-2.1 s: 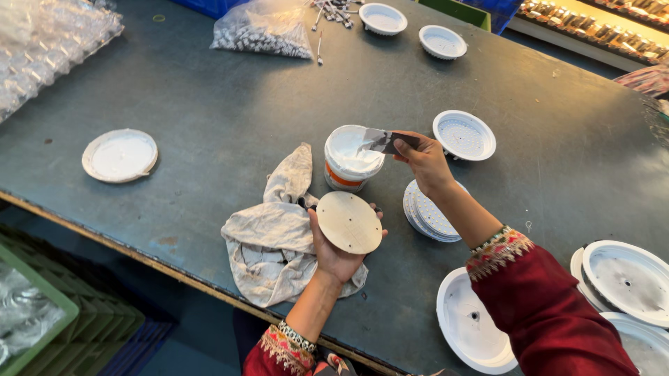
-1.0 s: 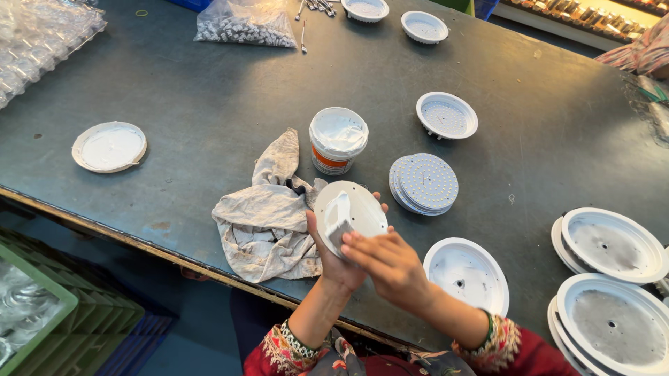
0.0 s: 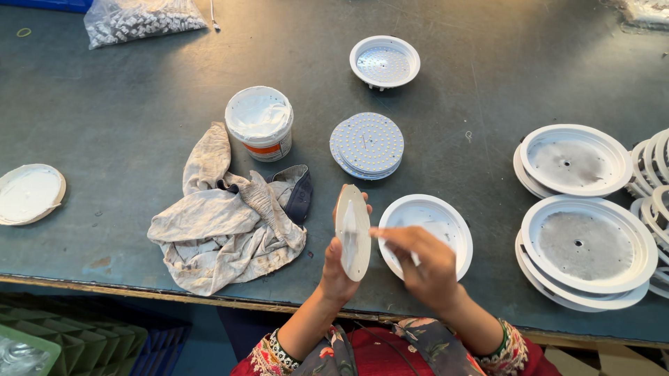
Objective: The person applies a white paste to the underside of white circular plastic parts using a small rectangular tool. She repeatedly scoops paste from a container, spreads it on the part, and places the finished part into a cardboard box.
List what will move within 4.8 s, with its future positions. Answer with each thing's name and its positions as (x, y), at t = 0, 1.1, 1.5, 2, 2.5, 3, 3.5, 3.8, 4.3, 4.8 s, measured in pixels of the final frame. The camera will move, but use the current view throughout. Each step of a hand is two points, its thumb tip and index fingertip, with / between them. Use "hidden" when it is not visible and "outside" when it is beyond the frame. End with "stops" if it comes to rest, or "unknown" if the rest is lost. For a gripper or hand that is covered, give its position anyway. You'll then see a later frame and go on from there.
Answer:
round LED circuit board: (352, 232) (340, 223) (333, 220) (334, 219) (332, 217) (337, 222) (328, 219) (306, 216) (314, 221) (324, 227)
small rectangular metal scraper: (366, 232) (336, 219) (341, 200) (331, 217) (331, 247) (360, 237) (341, 240) (329, 263) (324, 224) (353, 199)
left hand: (331, 242)/(348, 193) (314, 230)/(338, 188) (300, 224)/(332, 183) (297, 218)/(336, 184) (280, 216)/(337, 184) (286, 215)/(341, 184) (296, 237)/(317, 178) (275, 238)/(286, 180) (283, 249)/(297, 174) (285, 248)/(315, 175)
right hand: (391, 245)/(380, 231) (353, 242)/(347, 226) (366, 211)/(355, 198) (360, 224)/(348, 214) (363, 258)/(344, 254) (384, 249)/(378, 240) (368, 246)/(356, 238) (357, 277)/(342, 267) (355, 232)/(342, 222) (374, 207)/(368, 196)

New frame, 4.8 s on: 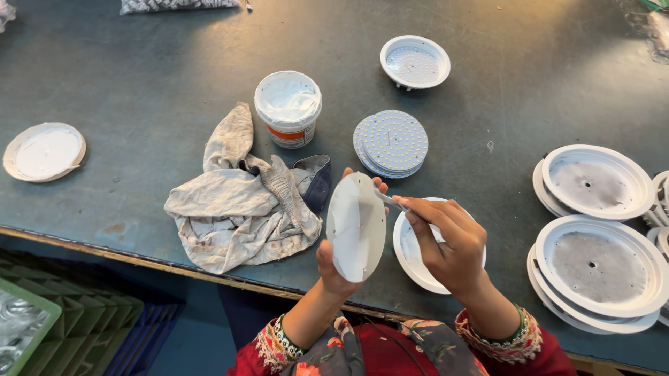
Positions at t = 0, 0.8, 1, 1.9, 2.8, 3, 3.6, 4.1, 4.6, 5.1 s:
round LED circuit board: (356, 227) (362, 227) (353, 219) (288, 233) (288, 224) (293, 221) (313, 216) (326, 221) (323, 226) (336, 231)
small rectangular metal scraper: (390, 202) (375, 223) (390, 228) (315, 99) (319, 68) (337, 74) (342, 183) (341, 197) (351, 224) (352, 209)
left hand: (319, 243)/(350, 172) (330, 233)/(359, 176) (311, 215)/(351, 170) (236, 228)/(283, 190) (237, 218)/(286, 183) (242, 214)/(291, 181) (261, 205)/(307, 168) (278, 216)/(319, 168) (274, 219)/(316, 175) (292, 214)/(337, 179)
right hand: (410, 213)/(406, 201) (389, 249)/(382, 232) (411, 245)/(406, 232) (342, 96)/(316, 100) (336, 73)/(328, 63) (351, 70)/(347, 64) (371, 197)/(355, 183) (362, 214)/(352, 202) (381, 242)/(358, 227) (377, 223)/(365, 214)

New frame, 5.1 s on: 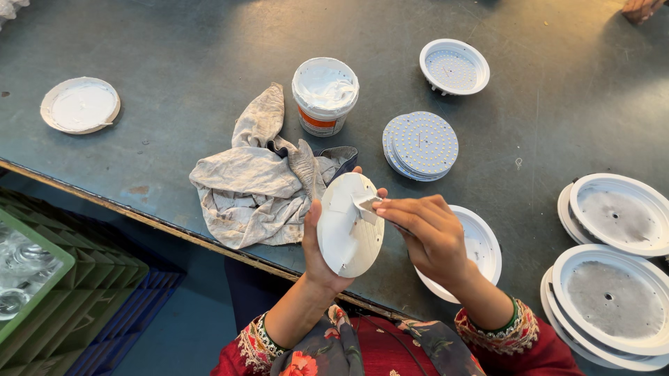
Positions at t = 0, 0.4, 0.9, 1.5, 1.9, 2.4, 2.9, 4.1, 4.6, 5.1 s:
small rectangular metal scraper: (370, 205) (367, 230) (377, 260) (377, 246) (392, 255) (398, 209) (404, 217) (397, 218) (392, 266) (410, 271)
left hand: (309, 202)/(357, 175) (317, 209)/(343, 172) (297, 198)/(333, 173) (317, 199)/(351, 173) (300, 200)/(336, 173) (317, 217)/(361, 175) (316, 209)/(363, 177) (323, 201)/(362, 175) (311, 195)/(350, 169) (328, 202)/(350, 170)
right hand: (392, 223)/(382, 211) (389, 249)/(381, 236) (402, 278)/(388, 270) (401, 259)/(392, 251) (418, 269)/(409, 261) (412, 236)/(402, 219) (427, 237)/(417, 220) (419, 234)/(413, 223) (424, 282)/(407, 272) (449, 289)/(437, 276)

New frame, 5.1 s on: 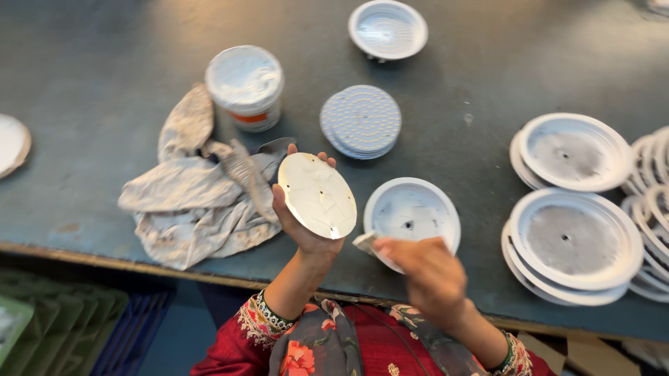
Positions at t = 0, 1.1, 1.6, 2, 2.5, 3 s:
round LED circuit board: (317, 195) (403, 236) stops
small rectangular metal scraper: (368, 243) (502, 240) (478, 248) (503, 235) (482, 219) (500, 240)
left hand: (275, 188)/(296, 150) (311, 203)/(306, 177) unknown
right hand: (410, 253)/(393, 244) (524, 250)/(521, 237) (497, 254)/(490, 242) (520, 246)/(517, 236) (496, 225)/(494, 220) (519, 246)/(523, 244)

